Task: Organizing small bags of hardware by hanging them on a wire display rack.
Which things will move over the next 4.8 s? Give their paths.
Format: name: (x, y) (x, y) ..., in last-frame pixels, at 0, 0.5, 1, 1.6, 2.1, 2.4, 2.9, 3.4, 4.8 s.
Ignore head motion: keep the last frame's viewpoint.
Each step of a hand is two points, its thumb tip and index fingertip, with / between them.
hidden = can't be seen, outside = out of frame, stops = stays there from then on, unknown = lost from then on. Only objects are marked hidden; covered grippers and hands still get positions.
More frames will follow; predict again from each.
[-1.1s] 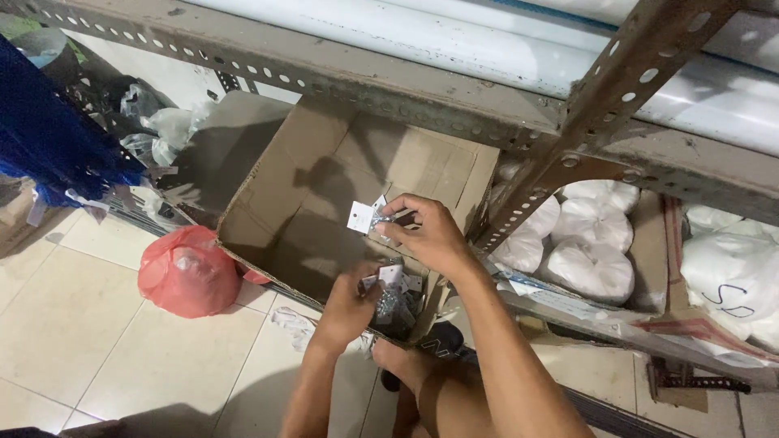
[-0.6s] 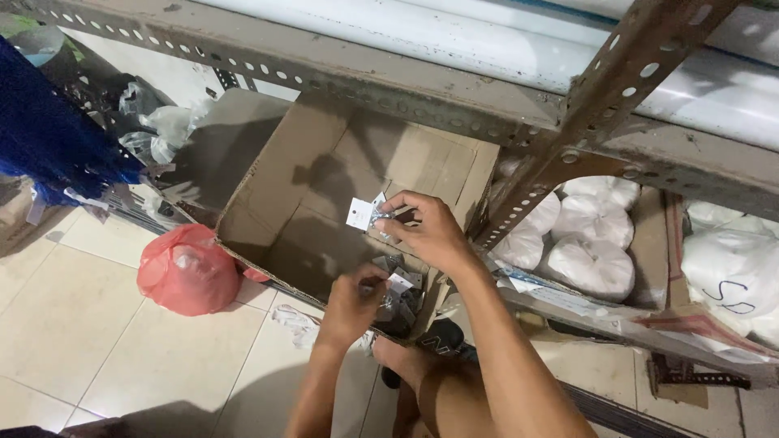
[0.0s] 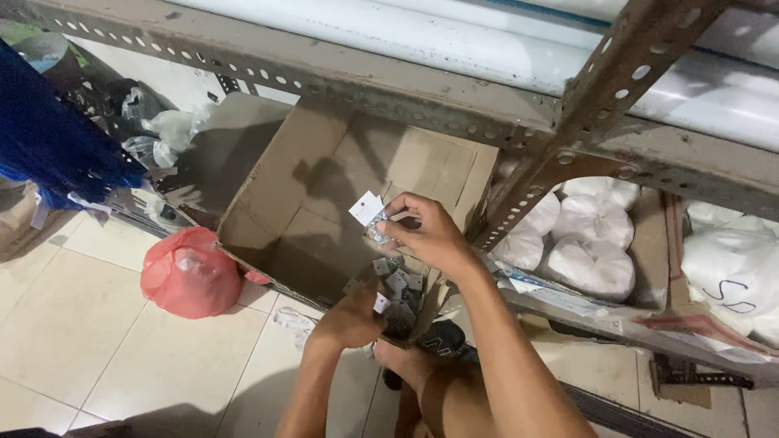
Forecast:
small bag of silver screws with white label: (383, 308) (361, 258) (353, 264) (452, 258) hidden hidden hidden hidden hidden
small bag of silver screws with white label: (372, 218) (377, 228) (382, 256) (524, 278) hidden hidden hidden hidden hidden
small bag of silver screws with white label: (386, 214) (388, 214) (404, 250) (583, 272) hidden hidden hidden hidden hidden
left hand: (386, 320)/(377, 281) (377, 277)/(359, 251) (352, 279)/(353, 258) (425, 298)/(422, 248) unknown
right hand: (384, 228)/(386, 220) (390, 226)/(396, 221) (403, 263)/(415, 259) (577, 312)/(586, 302) unknown

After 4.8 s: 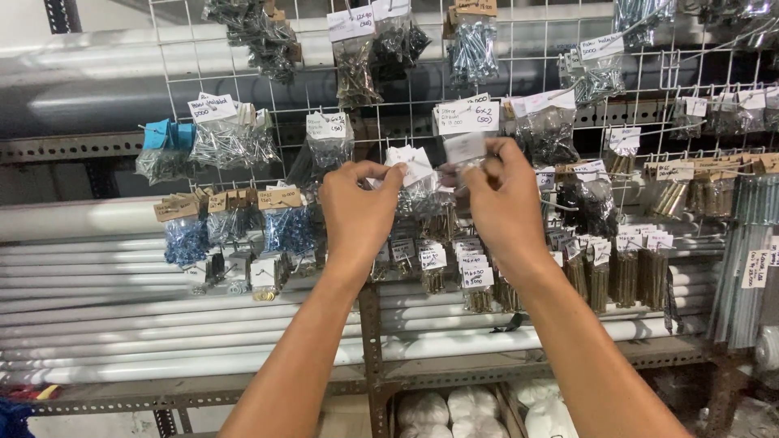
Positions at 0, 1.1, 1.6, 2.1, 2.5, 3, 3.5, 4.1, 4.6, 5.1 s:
small bag of silver screws with white label: (464, 162) (464, 169) (455, 168) (452, 169) (458, 163) (421, 178) (418, 176) (419, 178) (415, 187) (414, 186)
left hand: (400, 166)/(396, 176) (381, 167)/(382, 150) (397, 160)/(400, 150) (407, 174)/(403, 162) (394, 157)/(398, 146) (402, 159)/(402, 148) (398, 159)/(399, 148) (404, 176)/(404, 161) (405, 191)/(401, 169) (408, 197)/(401, 177)
right hand: (465, 169)/(464, 153) (430, 167)/(433, 162) (424, 165)/(432, 174) (427, 166)/(433, 167) (465, 156)/(454, 152) (428, 167)/(434, 160) (433, 162)/(436, 148) (433, 165)/(428, 152) (426, 179)/(421, 163) (430, 177)/(420, 168)

